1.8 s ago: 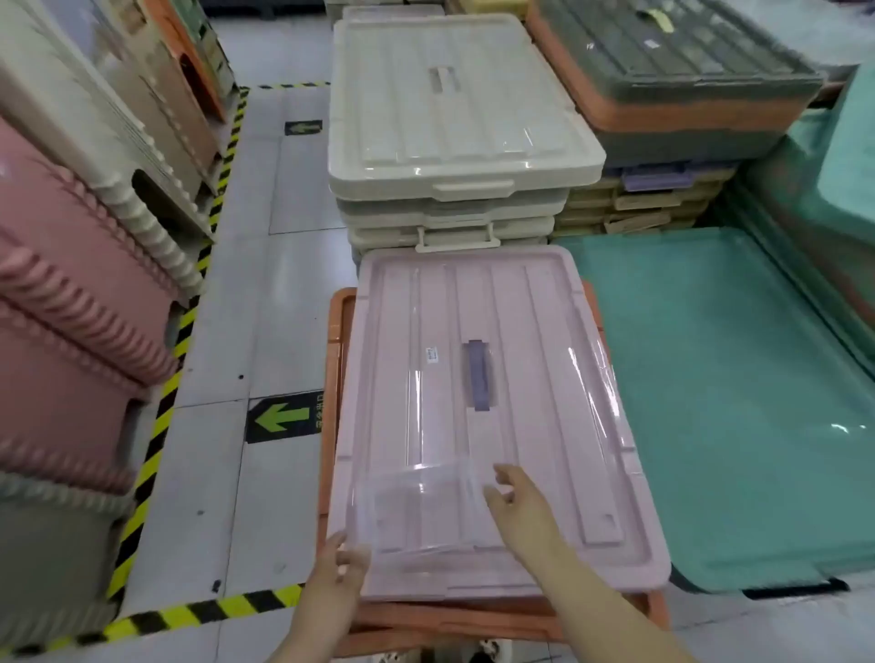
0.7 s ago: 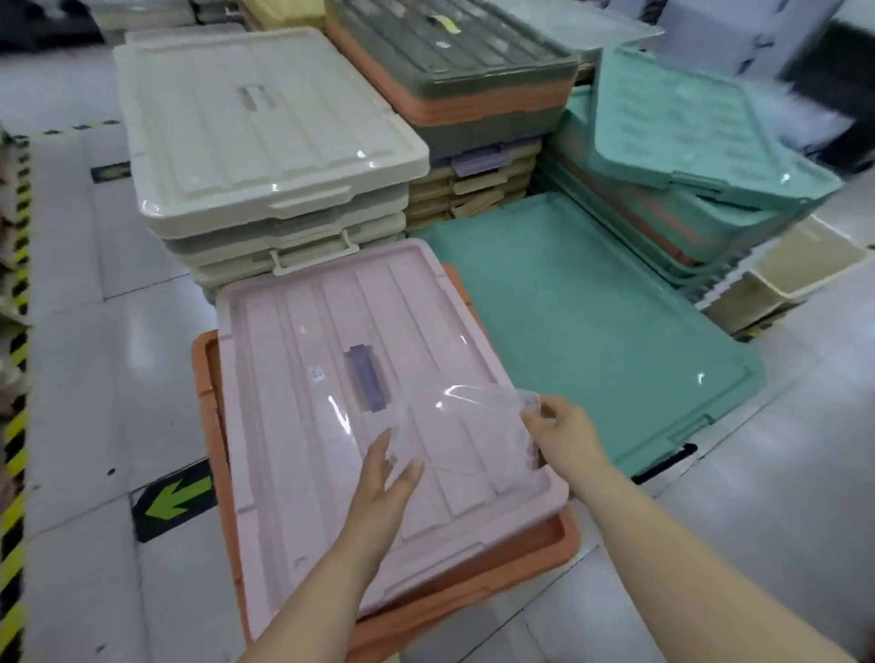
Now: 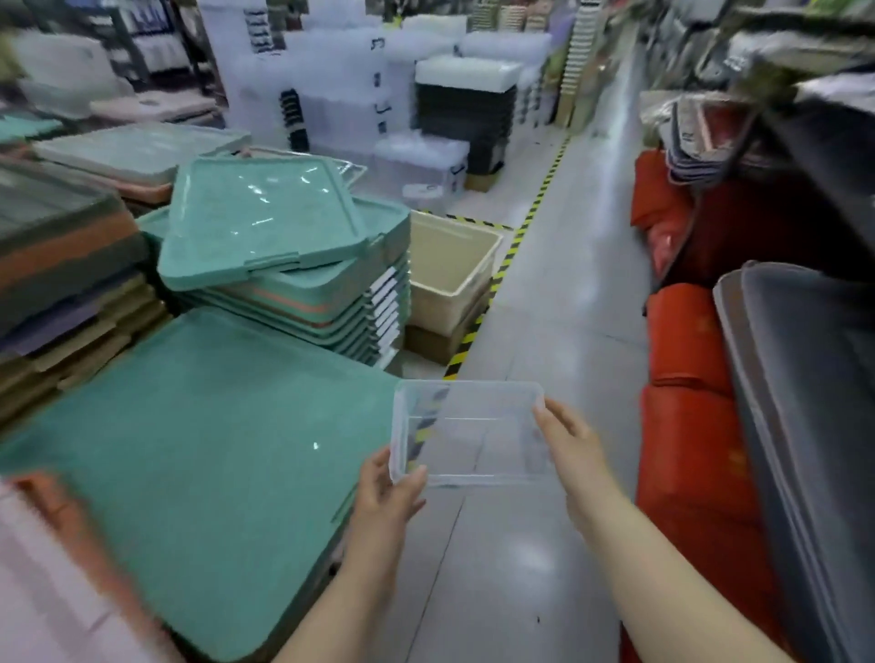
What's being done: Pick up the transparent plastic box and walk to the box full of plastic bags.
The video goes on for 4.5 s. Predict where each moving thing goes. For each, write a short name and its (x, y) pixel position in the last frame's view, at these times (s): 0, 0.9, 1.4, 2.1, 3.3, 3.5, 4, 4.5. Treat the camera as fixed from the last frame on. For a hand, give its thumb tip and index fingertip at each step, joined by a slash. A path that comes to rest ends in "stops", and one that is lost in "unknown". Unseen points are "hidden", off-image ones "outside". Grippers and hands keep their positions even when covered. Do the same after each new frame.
small transparent plastic box: (469, 432) (623, 214) (613, 160) (581, 108) (451, 89) (444, 85) (442, 85) (441, 103)
left hand: (440, 466)/(411, 447) (605, 201)/(593, 215) (602, 148)/(588, 160) (570, 104)/(566, 102) (442, 84)/(439, 87) (434, 81)/(427, 86) (433, 82)/(429, 86) (433, 100)/(433, 103)
right hand: (532, 402)/(523, 391) (655, 210)/(655, 213) (638, 151)/(636, 154) (594, 102)/(593, 102) (459, 82)/(458, 88) (451, 78)/(450, 83) (452, 84)/(452, 84) (449, 105)/(449, 105)

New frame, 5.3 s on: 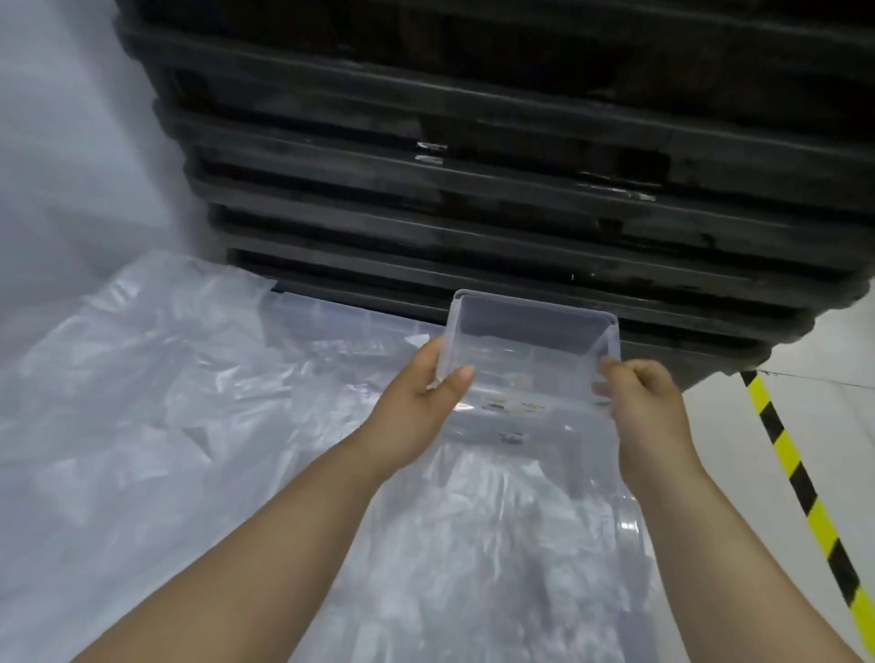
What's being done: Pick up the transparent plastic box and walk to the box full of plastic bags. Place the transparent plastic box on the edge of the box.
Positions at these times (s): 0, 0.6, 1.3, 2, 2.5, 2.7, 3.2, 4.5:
small transparent plastic box: (528, 358) (540, 378) (532, 393) (541, 401) (547, 401) (551, 409) (587, 498) (587, 498)
left hand: (469, 357)/(470, 322) (430, 527)/(423, 411) (488, 413)/(453, 360) (484, 439)/(475, 401) (494, 451)/(488, 400) (494, 451)/(468, 377) outside/(329, 655) outside/(370, 627)
right hand: (602, 357)/(609, 378) (615, 368)/(611, 389) (600, 367)/(585, 368) (600, 373)/(592, 365) (600, 364)/(592, 366) (624, 357)/(626, 360) (488, 635)/(486, 557) outside

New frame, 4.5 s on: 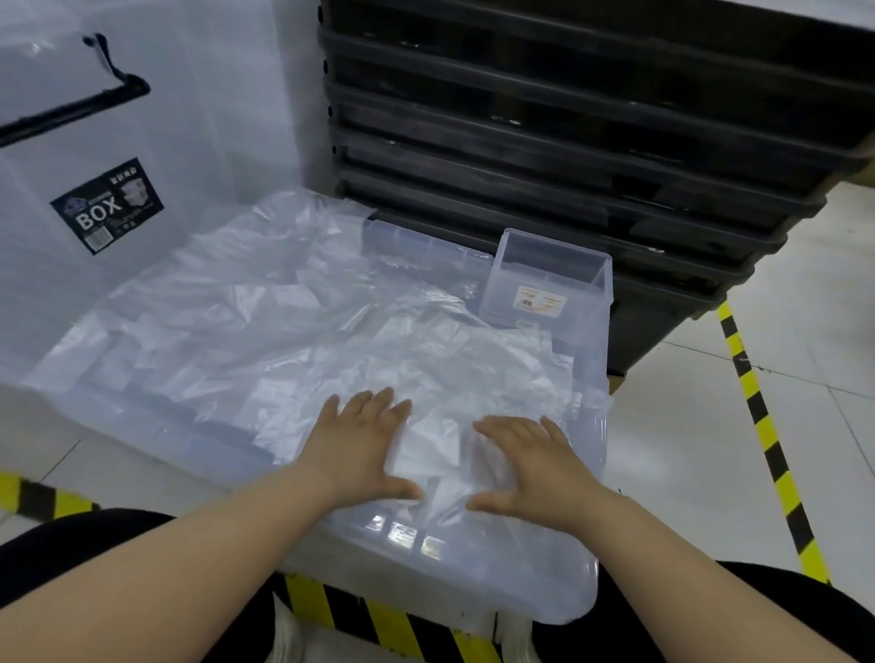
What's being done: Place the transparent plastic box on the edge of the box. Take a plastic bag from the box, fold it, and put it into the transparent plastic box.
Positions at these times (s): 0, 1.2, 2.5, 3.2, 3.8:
thin clear plastic bag: (448, 431) (440, 416) (450, 393) (453, 395) (460, 395)
left hand: (429, 480)/(417, 383) (371, 427)/(377, 443) (401, 365)/(407, 349) (472, 442)/(455, 395) (454, 432)/(426, 425)
right hand: (460, 491)/(463, 405) (494, 438)/(484, 447) (523, 398)/(508, 403) (512, 398)/(508, 408) (473, 424)/(480, 393)

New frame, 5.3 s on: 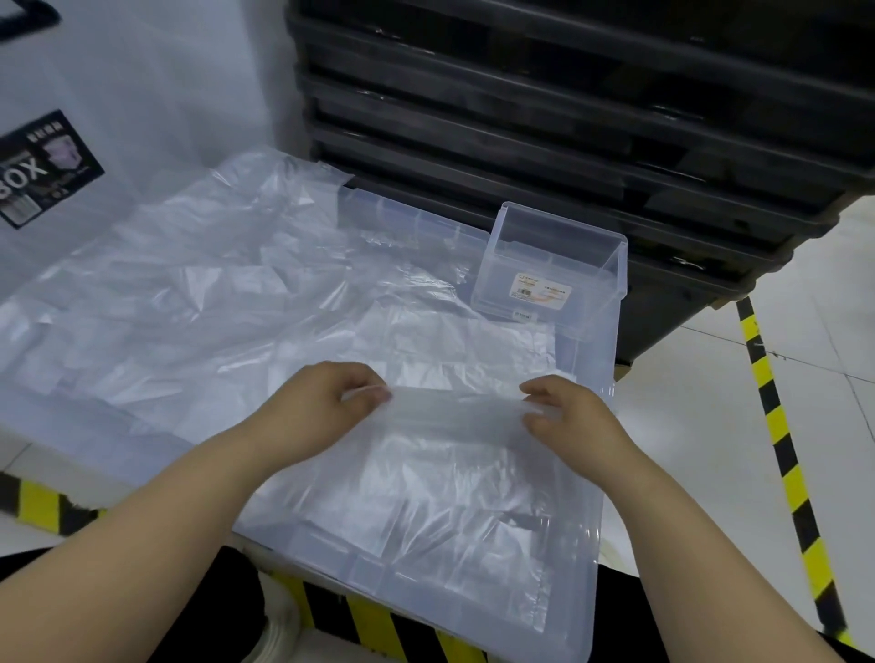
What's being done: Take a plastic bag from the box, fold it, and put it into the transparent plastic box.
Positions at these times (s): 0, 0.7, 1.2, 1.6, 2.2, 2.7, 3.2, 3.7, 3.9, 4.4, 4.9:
thin clear plastic bag: (458, 403) (459, 382) (456, 368) (459, 373) (468, 371) (441, 372) (418, 426) (383, 449) (383, 445) (396, 449) (414, 472)
left hand: (386, 382)/(389, 403) (454, 403)/(431, 389) (454, 397)/(437, 342) (417, 373)/(417, 335) (425, 385)/(402, 371) (407, 381)/(414, 401) (384, 427)/(396, 373) (349, 436)/(397, 373) (350, 440)/(401, 387) (368, 453)/(383, 461) (394, 470)/(402, 490)
right hand: (521, 413)/(511, 383) (523, 373)/(536, 347) (453, 398)/(445, 349) (505, 384)/(518, 345) (505, 384)/(515, 344) (487, 410)/(489, 354) (440, 474)/(434, 426) (421, 462)/(429, 445) (422, 462)/(428, 446) (414, 463)/(417, 426) (442, 470)/(419, 466)

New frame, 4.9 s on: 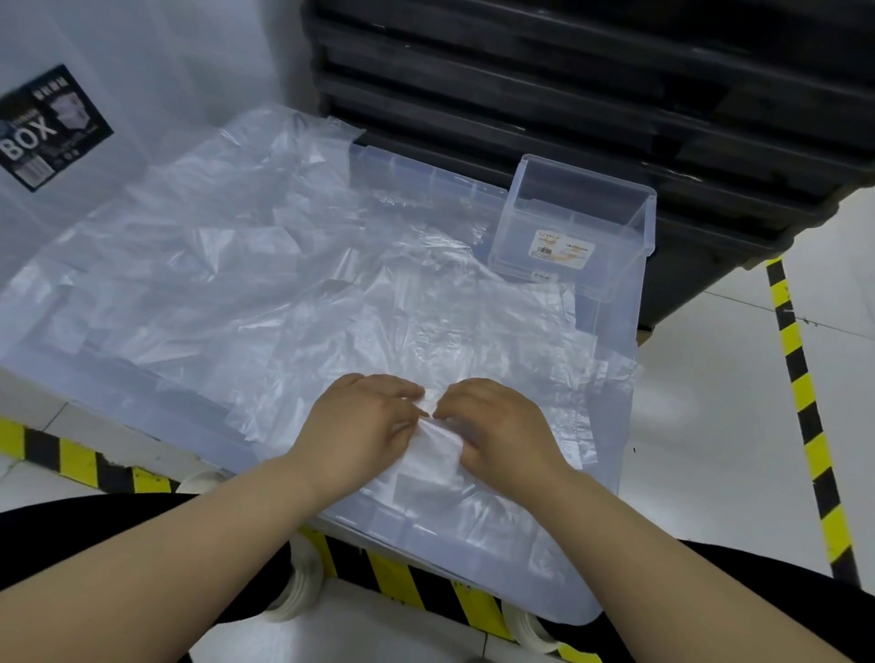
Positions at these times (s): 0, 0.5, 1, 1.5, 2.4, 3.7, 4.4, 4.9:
thin clear plastic bag: (432, 431) (439, 377) (451, 369) (456, 371) (467, 377) (443, 357) (453, 349) (453, 353)
left hand: (412, 427)/(420, 448) (413, 373)/(412, 392) (439, 399)/(431, 369) (445, 461)/(434, 439) (453, 484)/(459, 366) (420, 357)/(413, 386) (455, 369)/(439, 306) (442, 361)/(435, 306)
right hand: (460, 429)/(436, 425) (466, 364)/(459, 383) (481, 353)/(476, 372) (479, 317)/(482, 337) (502, 358)/(500, 361) (468, 343)/(474, 359) (472, 329)/(475, 297) (465, 349)/(473, 302)

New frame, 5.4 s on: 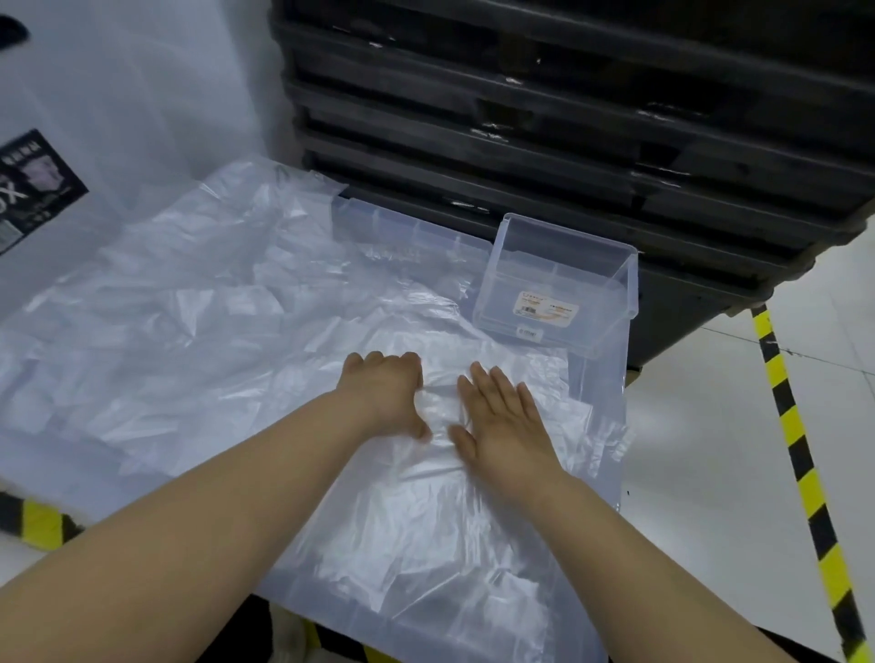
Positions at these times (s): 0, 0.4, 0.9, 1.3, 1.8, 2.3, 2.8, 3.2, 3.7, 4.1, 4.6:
thin clear plastic bag: (437, 403) (438, 403) (459, 342) (572, 265) (544, 281) (533, 286) (531, 294) stops
thin clear plastic bag: hidden hidden hidden hidden hidden hidden hidden (464, 459) (444, 502) (439, 488) (425, 444)
left hand: (435, 425)/(418, 375) (424, 410)/(409, 407) (452, 347)/(449, 350) (498, 275)/(489, 231) (496, 292)/(503, 248) (478, 306)/(500, 254) (485, 302)/(501, 250) (443, 400)/(459, 358) (430, 550)/(431, 474) (395, 462)/(419, 433) (338, 412)/(329, 434)
right hand: (449, 415)/(457, 361) (455, 420)/(461, 358) (481, 348)/(471, 341) (593, 268)/(596, 267) (574, 272)/(567, 277) (553, 268)/(562, 277) (528, 282)/(508, 280) (515, 367)/(503, 348) (479, 544)/(471, 537) (490, 482)/(485, 482) (521, 447)/(519, 464)

